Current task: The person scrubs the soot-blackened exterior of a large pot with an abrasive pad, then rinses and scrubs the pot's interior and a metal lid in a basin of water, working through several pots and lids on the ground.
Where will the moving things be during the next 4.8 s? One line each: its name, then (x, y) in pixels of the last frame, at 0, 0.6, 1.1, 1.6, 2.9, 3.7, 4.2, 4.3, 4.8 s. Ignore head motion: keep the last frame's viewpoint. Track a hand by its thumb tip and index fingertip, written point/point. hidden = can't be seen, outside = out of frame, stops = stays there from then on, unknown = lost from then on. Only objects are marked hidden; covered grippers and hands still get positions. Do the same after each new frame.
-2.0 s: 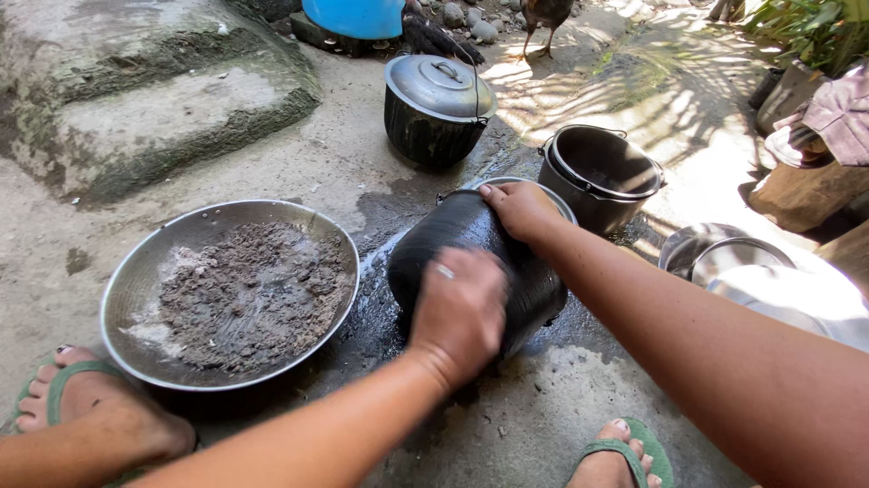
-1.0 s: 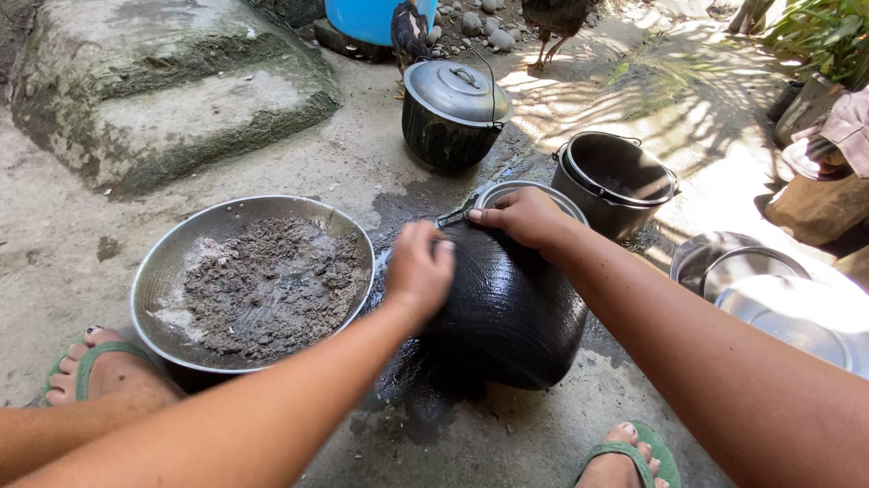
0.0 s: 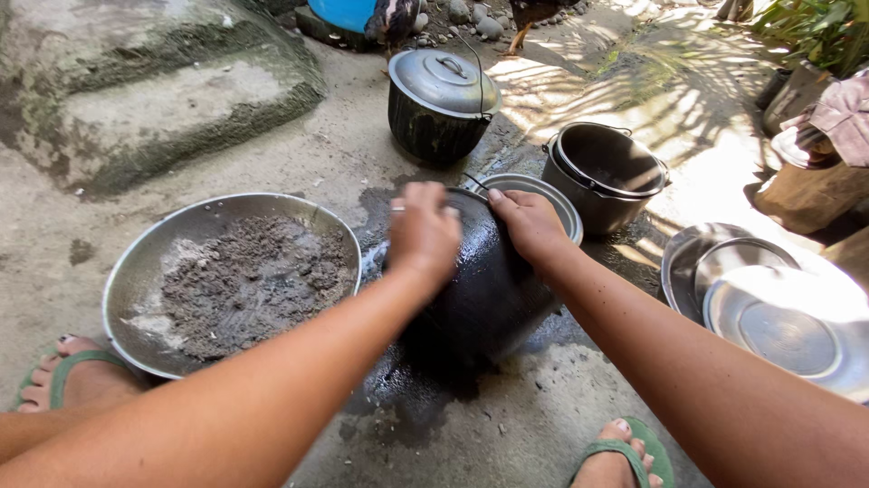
dark steel wool scouring pad: hidden hidden hidden hidden (433, 253) hidden hidden hidden (483, 249)
left hand: (449, 214)/(444, 205) (427, 197)/(418, 200) (416, 206)/(410, 208) (485, 244)/(482, 231) (432, 262)/(427, 254) (375, 241)/(376, 241) (452, 234)/(448, 228) (402, 216)/(398, 215) (469, 256)/(468, 243)
right hand: (494, 192)/(484, 203) (497, 197)/(489, 214) (499, 201)/(487, 223) (480, 186)/(483, 199) (473, 187)/(484, 203) (474, 187)/(481, 202) (479, 188)/(484, 198) (483, 193)/(483, 204) (485, 188)/(491, 202)

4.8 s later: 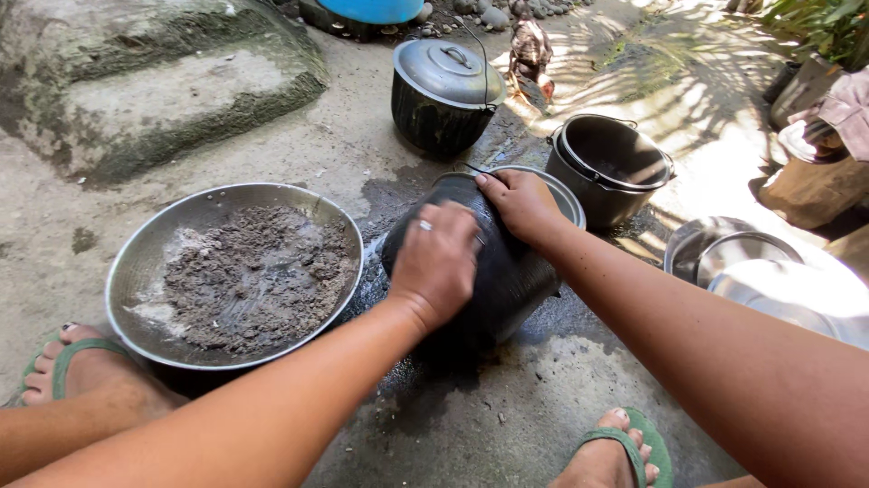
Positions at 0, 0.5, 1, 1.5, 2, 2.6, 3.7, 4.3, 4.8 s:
dark steel wool scouring pad: (478, 239) (498, 256) (410, 224) hidden hidden hidden hidden hidden hidden
left hand: (465, 245)/(463, 232) (487, 291)/(493, 264) (416, 223)/(410, 222) (395, 237)/(393, 240) (452, 230)/(448, 220) (509, 247)/(508, 230) (424, 192)/(419, 193) (412, 210)/(407, 204) (393, 219)/(392, 221)
right hand: (480, 177)/(486, 191) (476, 180)/(479, 193) (508, 198)/(503, 177) (466, 190)/(466, 181) (487, 184)/(487, 180) (492, 180)/(491, 180) (476, 186)/(465, 191) (479, 188)/(472, 185) (483, 181)/(478, 179)

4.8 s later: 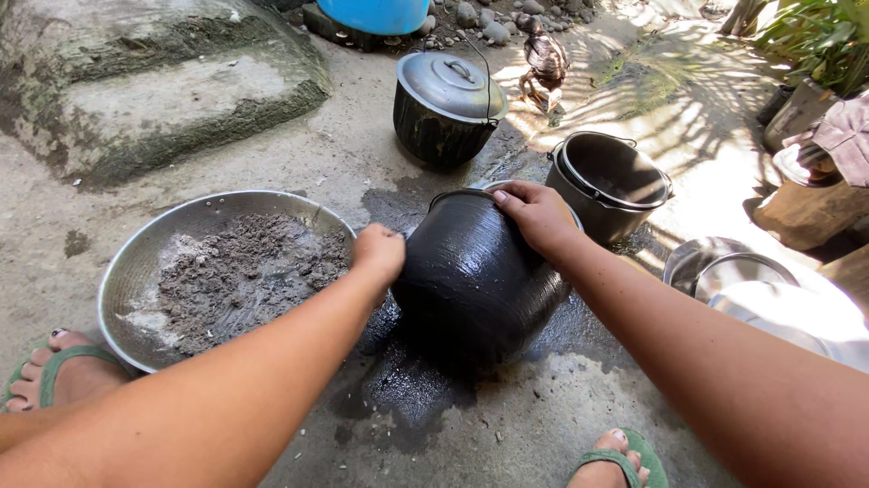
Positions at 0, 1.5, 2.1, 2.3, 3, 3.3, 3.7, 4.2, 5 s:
left hand: (403, 228)/(402, 229) (434, 228)/(428, 230) (404, 221)/(401, 219) (503, 278)/(506, 264) (490, 228)/(487, 217) (414, 203)/(407, 202) (437, 222)/(432, 221) (508, 277)/(506, 263) (407, 231)/(402, 232)
right hand: (495, 193)/(489, 191) (512, 203)/(496, 184) (483, 196)/(472, 187) (495, 192)/(490, 188) (497, 189)/(488, 188) (489, 196)/(479, 193) (490, 197)/(483, 195) (502, 190)/(498, 188) (500, 195)/(494, 190)

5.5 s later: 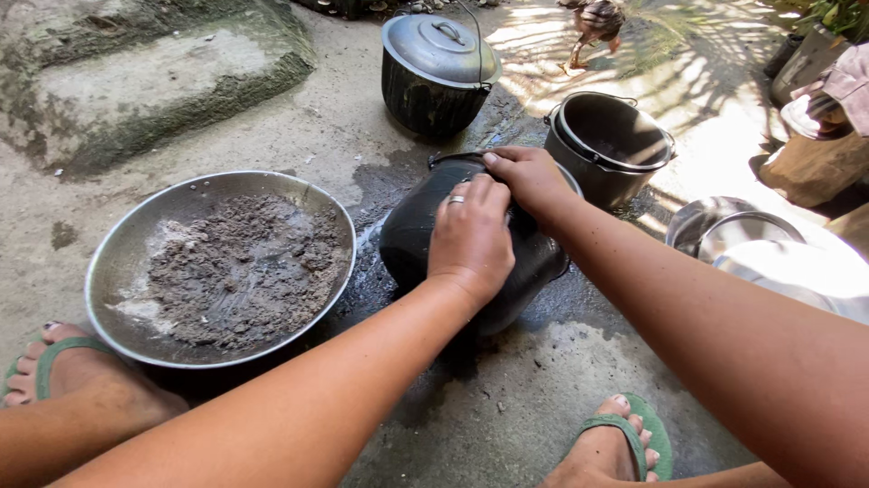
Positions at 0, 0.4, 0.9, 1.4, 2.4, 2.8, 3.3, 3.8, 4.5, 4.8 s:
large soot-blackened pot: (471, 245) (466, 248) (475, 262) (506, 285) (468, 246) (468, 256) (460, 254) (457, 251) (469, 251) (469, 247)
left hand: (500, 218)/(500, 200) (378, 209)/(383, 212) (443, 188)/(436, 178) (456, 231)/(445, 225) (480, 203)/(483, 190) (467, 177)/(462, 174) (420, 161)/(417, 164) (417, 167)/(412, 166) (437, 180)/(431, 174) (461, 231)/(462, 220)
right hand: (488, 158)/(484, 157) (488, 164)/(476, 163) (495, 171)/(486, 170) (470, 177)/(473, 192) (498, 136)/(470, 167) (503, 128)/(469, 167) (487, 129)/(453, 176) (477, 151)/(453, 172) (478, 165)/(465, 173) (473, 157)/(469, 159)

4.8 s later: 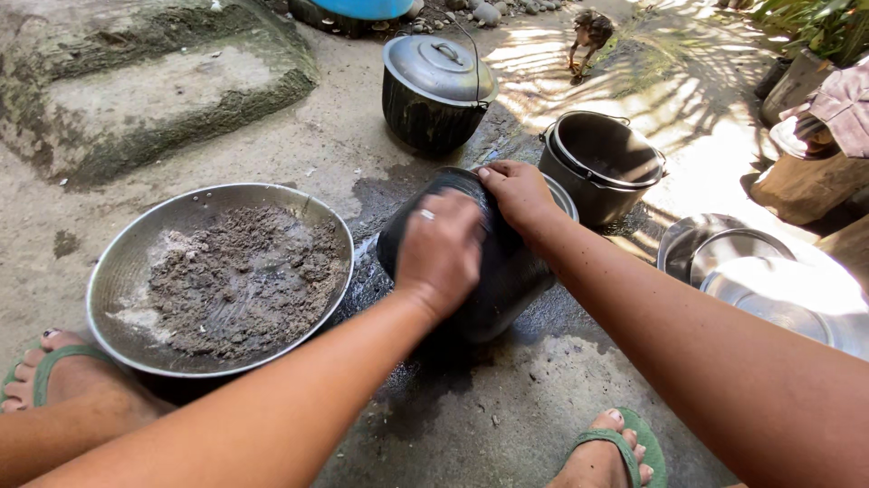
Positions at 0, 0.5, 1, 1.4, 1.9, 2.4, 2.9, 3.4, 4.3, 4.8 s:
large soot-blackened pot: (475, 258) (474, 257) (475, 264) (501, 280) (469, 258) (470, 260) (465, 262) (472, 267) (460, 266) (454, 264)
left hand: (467, 241)/(468, 230) (476, 243)/(471, 237) (386, 227)/(388, 230) (447, 225)/(442, 224) (498, 254)/(502, 240) (403, 201)/(400, 203) (419, 180)/(416, 183) (453, 190)/(447, 186) (436, 172)/(432, 175) (410, 188)/(407, 188)
right hand: (480, 170)/(476, 172) (487, 172)/(484, 175) (510, 187)/(490, 188) (482, 189)/(471, 192) (488, 176)/(478, 178) (499, 181)/(485, 184) (490, 183)/(473, 185) (487, 183)/(477, 183) (480, 187)/(472, 189) (478, 193)/(467, 192)

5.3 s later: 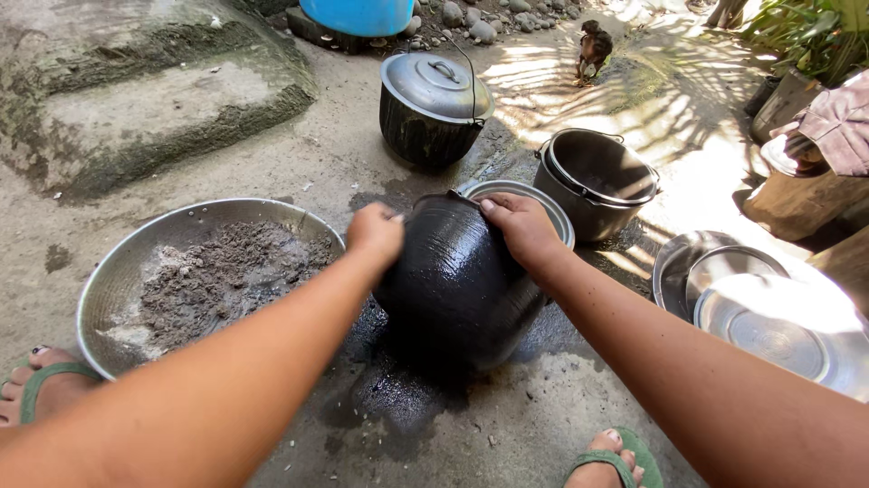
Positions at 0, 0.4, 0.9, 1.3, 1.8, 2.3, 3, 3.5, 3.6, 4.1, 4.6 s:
large soot-blackened pot: (460, 281) (468, 270) (475, 274) (471, 274) (479, 271) (469, 286) (444, 309) (442, 362) (446, 361) (453, 323) (468, 323)
dark steel wool scouring pad: hidden hidden hidden hidden (436, 230) (351, 255) (307, 265) (273, 273) stops
left hand: (403, 215)/(397, 219) (491, 261)/(492, 250) (422, 223)/(418, 223) (389, 228)/(386, 232) (435, 237)/(432, 229) (339, 237)/(351, 236) (301, 225)/(319, 239) (375, 248)/(369, 260) (396, 262)/(387, 267) (394, 261)/(391, 248) (430, 192)/(461, 202)
right hand: (482, 202)/(470, 199) (486, 190)/(482, 190) (491, 196)/(482, 198) (489, 191)/(479, 189) (493, 190)/(485, 192) (496, 215)/(487, 211) (432, 262)/(428, 244) (498, 458)/(450, 420) (517, 484)/(461, 447) (545, 409)/(498, 367) (544, 205)/(520, 211)

